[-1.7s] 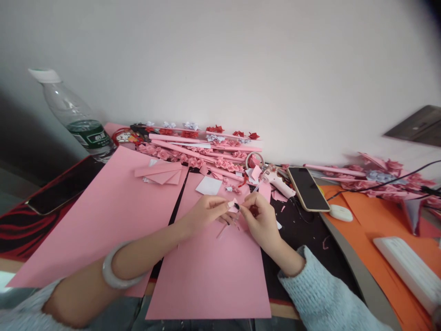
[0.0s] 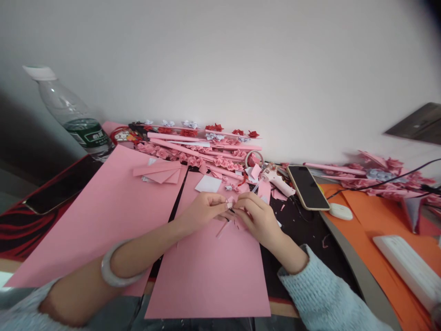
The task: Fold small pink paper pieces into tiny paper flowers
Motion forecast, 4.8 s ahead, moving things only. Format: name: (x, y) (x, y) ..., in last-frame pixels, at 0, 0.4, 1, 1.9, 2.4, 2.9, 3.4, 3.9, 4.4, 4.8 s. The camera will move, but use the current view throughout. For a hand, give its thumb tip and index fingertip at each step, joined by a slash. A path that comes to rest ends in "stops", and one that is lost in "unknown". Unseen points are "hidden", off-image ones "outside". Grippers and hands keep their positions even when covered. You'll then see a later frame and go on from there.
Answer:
small folded pink paper piece: (231, 202) (232, 206) (233, 204) (231, 208) (230, 205) (231, 206) stops
left hand: (234, 203)/(232, 211) (236, 207)/(235, 212) (236, 207)/(235, 212) (238, 211)/(234, 216) (234, 207)/(232, 215) (233, 210)/(232, 217) (230, 218)/(232, 224) (232, 216)/(233, 223) (236, 213)/(234, 221) (237, 214)/(233, 223)

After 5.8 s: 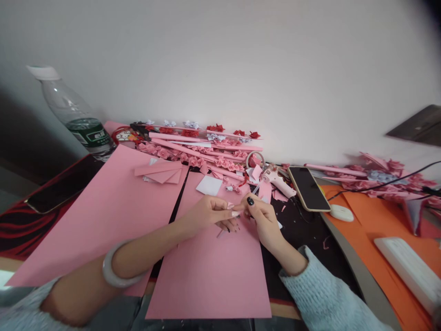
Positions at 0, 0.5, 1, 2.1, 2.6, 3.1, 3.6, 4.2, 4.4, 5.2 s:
small folded pink paper piece: (234, 207) (234, 215) (232, 216) (234, 199) (232, 202) stops
left hand: (238, 213)/(237, 221) (240, 220)/(237, 228) (238, 222)/(235, 230) (233, 203)/(234, 198) (231, 201)/(236, 207) (232, 201)/(234, 209) stops
right hand: (249, 201)/(233, 209) (238, 208)/(241, 215) (236, 212)/(240, 221) (240, 202)/(237, 214) (242, 204)/(237, 196) (242, 205)/(230, 199) (240, 207)/(230, 197) (239, 206)/(235, 202) stops

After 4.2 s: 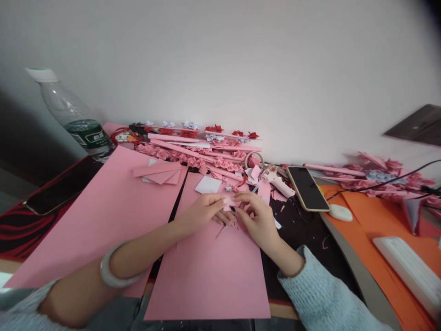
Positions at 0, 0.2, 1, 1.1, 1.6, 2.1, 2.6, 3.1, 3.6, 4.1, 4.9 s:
left hand: (231, 200)/(232, 210) (230, 200)/(231, 210) (230, 200)/(231, 209) (230, 200)/(231, 209) (229, 199)/(230, 209) (232, 209)/(237, 214) (230, 202)/(234, 210) (227, 203)/(233, 208) (227, 206)/(230, 214) stops
right hand: (238, 207)/(233, 202) (238, 206)/(234, 203) (238, 207)/(235, 204) (237, 207)/(235, 205) (236, 208)/(236, 207) (243, 202)/(240, 203) (240, 203)/(239, 201) (240, 204)/(241, 204) (237, 210)/(238, 215) stops

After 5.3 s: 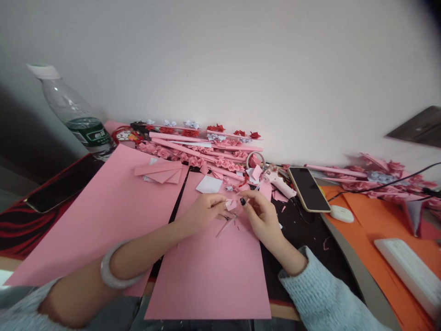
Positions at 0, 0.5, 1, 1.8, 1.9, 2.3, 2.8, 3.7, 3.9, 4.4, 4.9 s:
left hand: (232, 203)/(234, 210) (232, 201)/(235, 210) (233, 205)/(236, 209) (232, 205)/(235, 209) (232, 204)/(235, 208) (231, 205)/(234, 208) (231, 206)/(232, 212) (230, 204)/(232, 211) (230, 203)/(231, 208) (236, 210)/(234, 214) (235, 211)/(237, 210)
right hand: (244, 203)/(238, 197) (243, 205)/(230, 201) (243, 206)/(231, 201) (243, 206)/(230, 203) (243, 208)/(230, 203) (247, 212)/(231, 205) (243, 209)/(232, 205) (242, 215)/(231, 209) (244, 210)/(233, 205) (238, 207)/(240, 217) (245, 202)/(242, 208)

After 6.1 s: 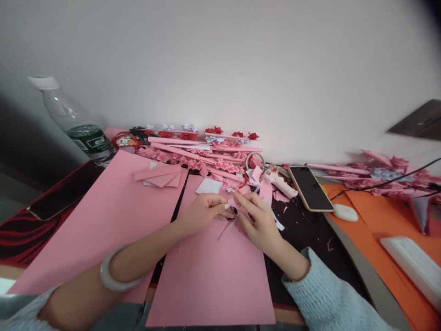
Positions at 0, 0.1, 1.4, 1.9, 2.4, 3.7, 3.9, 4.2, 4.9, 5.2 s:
left hand: (232, 205)/(232, 210) (232, 207)/(234, 211) (230, 204)/(233, 211) (232, 205)/(234, 210) (235, 213)/(238, 218) (235, 210)/(240, 218) (234, 208)/(238, 215) (233, 206)/(239, 213) stops
right hand: (241, 211)/(231, 193) (241, 211)/(230, 194) (244, 207)/(236, 199) (241, 210)/(232, 202) (242, 207)/(234, 205) (243, 210)/(230, 204) stops

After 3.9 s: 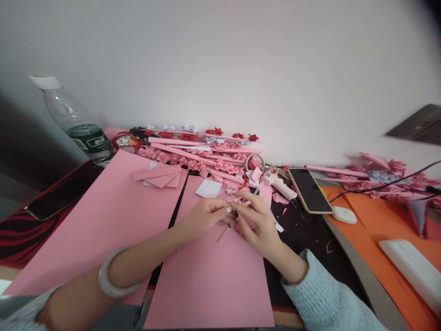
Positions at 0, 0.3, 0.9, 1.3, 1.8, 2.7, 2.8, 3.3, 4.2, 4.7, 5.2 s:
small folded pink paper piece: (229, 208) (229, 208) (228, 209) (229, 209) (234, 213) (234, 216) (234, 217) (234, 219) (232, 212) stops
left hand: (234, 210)/(238, 217) (232, 208)/(239, 215) (230, 207)/(239, 210) (232, 208)/(241, 213) (232, 214)/(237, 221) (234, 216)/(233, 227) (235, 217)/(232, 226) (236, 216)/(230, 228) (236, 213)/(233, 223) stops
right hand: (241, 215)/(229, 203) (242, 217)/(229, 203) (243, 217)/(228, 203) (243, 216)/(228, 204) (241, 206)/(241, 213) (238, 211)/(239, 221) (238, 213)/(239, 222) (237, 211)/(243, 224) (245, 209)/(239, 212) (243, 209)/(235, 213) (242, 211)/(233, 215)

